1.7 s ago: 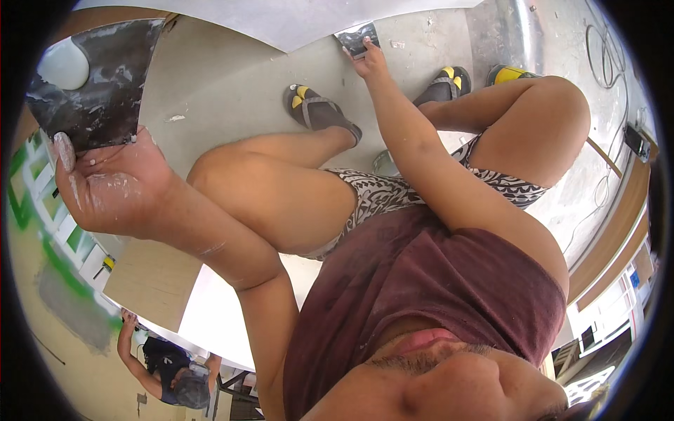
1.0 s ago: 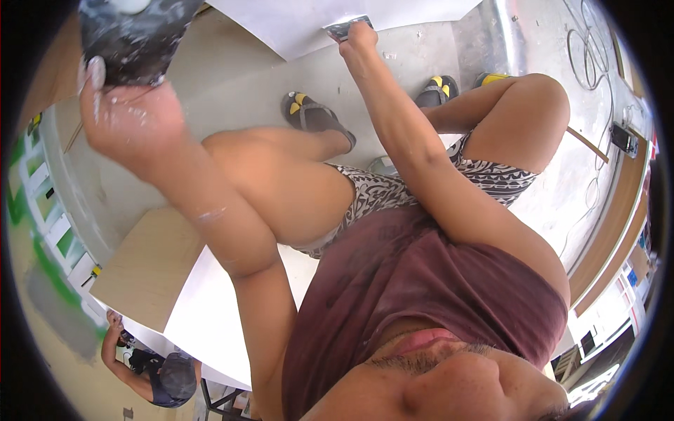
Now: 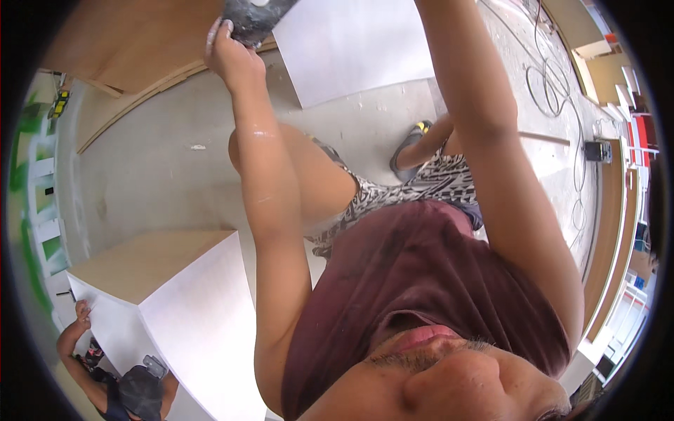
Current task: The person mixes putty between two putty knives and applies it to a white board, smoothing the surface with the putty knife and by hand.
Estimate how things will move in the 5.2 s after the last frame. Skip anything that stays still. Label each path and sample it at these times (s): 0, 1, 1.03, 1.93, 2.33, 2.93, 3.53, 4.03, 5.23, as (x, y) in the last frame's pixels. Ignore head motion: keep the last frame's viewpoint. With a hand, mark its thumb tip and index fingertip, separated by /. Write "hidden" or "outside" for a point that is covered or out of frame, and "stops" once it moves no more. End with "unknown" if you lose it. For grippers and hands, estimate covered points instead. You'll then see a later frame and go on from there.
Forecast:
metal putty knife blade: (257, 15) outside outside outside outside outside outside outside outside
metal putty knife blade: (378, 6) outside outside hidden hidden hidden hidden hidden hidden
left hand: (227, 22)/(226, 13) outside outside outside outside outside outside outside outside

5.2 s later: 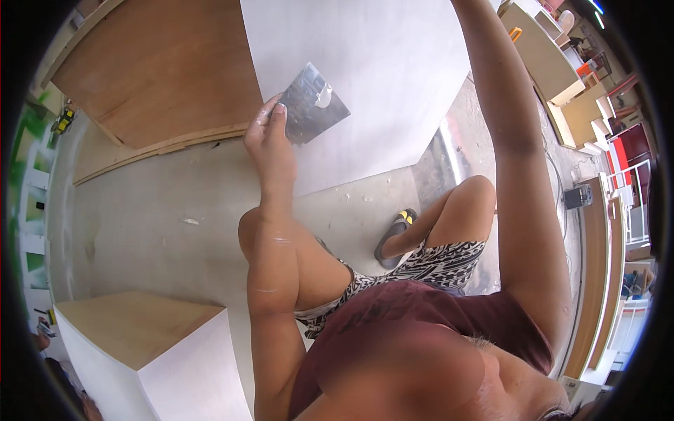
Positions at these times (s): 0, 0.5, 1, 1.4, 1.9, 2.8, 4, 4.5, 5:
metal putty knife blade: (312, 104) (311, 105) (307, 109) (313, 106) (311, 108) (318, 106) (306, 107) (333, 104) (320, 95)
metal putty knife blade: hidden hidden hidden hidden hidden hidden hidden (391, 74) (400, 98)
left hand: (279, 106)/(283, 95) (276, 107)/(281, 97) (274, 109)/(281, 98) (279, 106)/(286, 95) (276, 109)/(282, 98) (283, 106)/(287, 96) (274, 106)/(280, 95) (308, 104)/(309, 93) (295, 99)/(299, 88)
right hand: outside outside (417, 5)/outside outside outside outside (383, 32)/(363, 15) (394, 80)/(391, 66) (400, 94)/(396, 89)

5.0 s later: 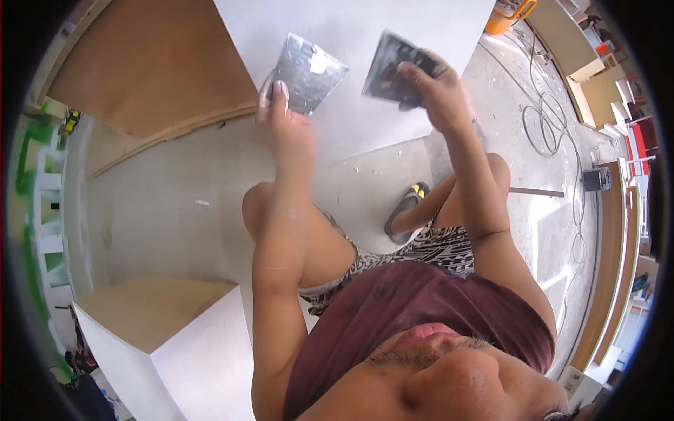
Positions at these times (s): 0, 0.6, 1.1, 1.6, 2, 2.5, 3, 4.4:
metal putty knife blade: (310, 74) (335, 81) (326, 85) (328, 86) (329, 88) (328, 90) (339, 88) (344, 90)
metal putty knife blade: (399, 71) hidden hidden hidden hidden (410, 4) hidden hidden
left hand: (282, 81)/(287, 68) (305, 83)/(311, 70) (294, 88)/(301, 74) (293, 88)/(301, 74) (293, 89)/(302, 76) (296, 90)/(305, 78) (305, 84)/(313, 73) (310, 86)/(315, 75)
right hand: (397, 66)/(395, 61) outside outside outside outside (439, 14)/(419, 0) outside unknown

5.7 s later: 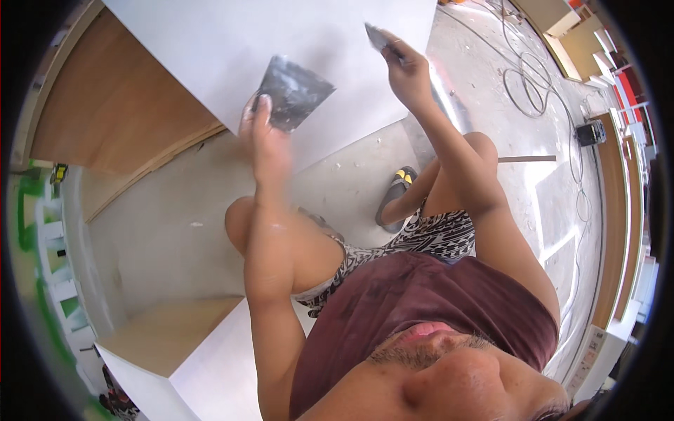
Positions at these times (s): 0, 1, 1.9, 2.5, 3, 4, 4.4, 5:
metal putty knife blade: (293, 93) (312, 97) (305, 103) (305, 104) (296, 108) (272, 97) (305, 101) (303, 108)
metal putty knife blade: (381, 41) outside outside outside outside (322, 105) (341, 65) hidden
left hand: (262, 95)/(271, 84) (292, 99)/(295, 84) (276, 106)/(279, 91) (275, 107)/(278, 93) (267, 113)/(270, 97) (238, 107)/(246, 91) (285, 109)/(286, 95) (279, 110)/(279, 99)
right hand: (382, 52)/(374, 32) outside unknown

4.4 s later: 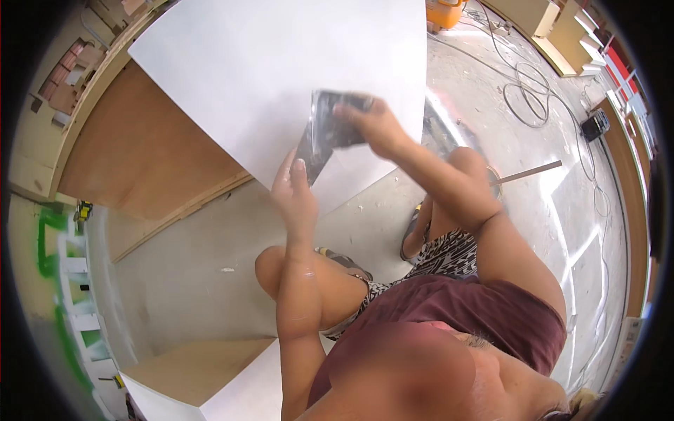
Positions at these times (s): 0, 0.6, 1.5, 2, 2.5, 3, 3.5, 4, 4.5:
metal putty knife blade: (313, 153) (313, 158) (328, 150) (317, 157) (325, 149) (305, 153) (286, 158) (274, 155) (278, 156)
metal putty knife blade: (339, 118) hidden hidden hidden (256, 11) (287, 62) (312, 107) (284, 72) (318, 163)
left hand: (297, 161)/(297, 149) (292, 162)/(292, 152) (309, 152)/(310, 142) (297, 160)/(299, 150) (304, 152)/(307, 142) (277, 159)/(279, 149) (259, 164)/(263, 154) (243, 170)/(247, 159) (258, 165)/(258, 156)
right hand: (340, 99)/(336, 95) outside outside outside (280, 14)/(268, 6) outside (329, 99)/(310, 92) (300, 79)/(281, 69) (311, 150)/(301, 142)

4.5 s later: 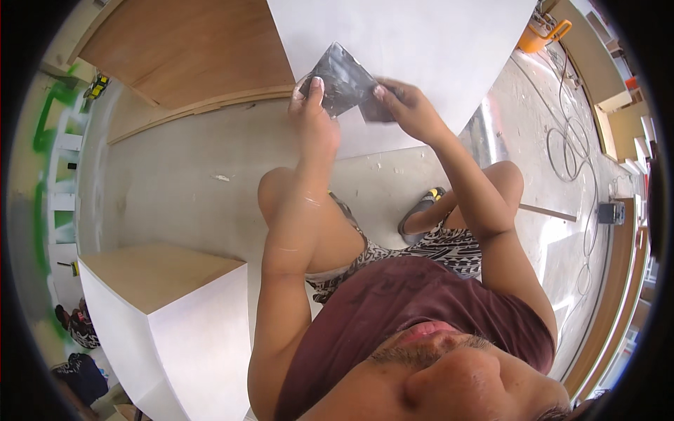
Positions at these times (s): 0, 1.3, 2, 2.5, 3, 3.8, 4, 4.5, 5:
metal putty knife blade: (340, 80) (299, 72) (265, 76) (335, 90) (351, 180) (389, 168) (392, 169) (375, 154) (387, 206)
metal putty knife blade: (379, 103) hidden hidden (392, 86) (430, 164) (433, 175) (426, 185) (426, 187) (440, 178)
left hand: (317, 79)/(319, 72) (269, 77)/(274, 65) (244, 86)/(243, 77) (314, 85)/(313, 74) (339, 174)/(342, 165) (379, 166)/(370, 154) (383, 164)/(371, 150) (356, 153)/(352, 137) (385, 196)/(400, 200)
right hand: (378, 88)/(369, 77) outside outside (400, 87)/(394, 70) (441, 156)/(440, 152) (429, 183)/(417, 172) (423, 192)/(409, 186) (433, 178)/(432, 180) (449, 167)/(446, 172)

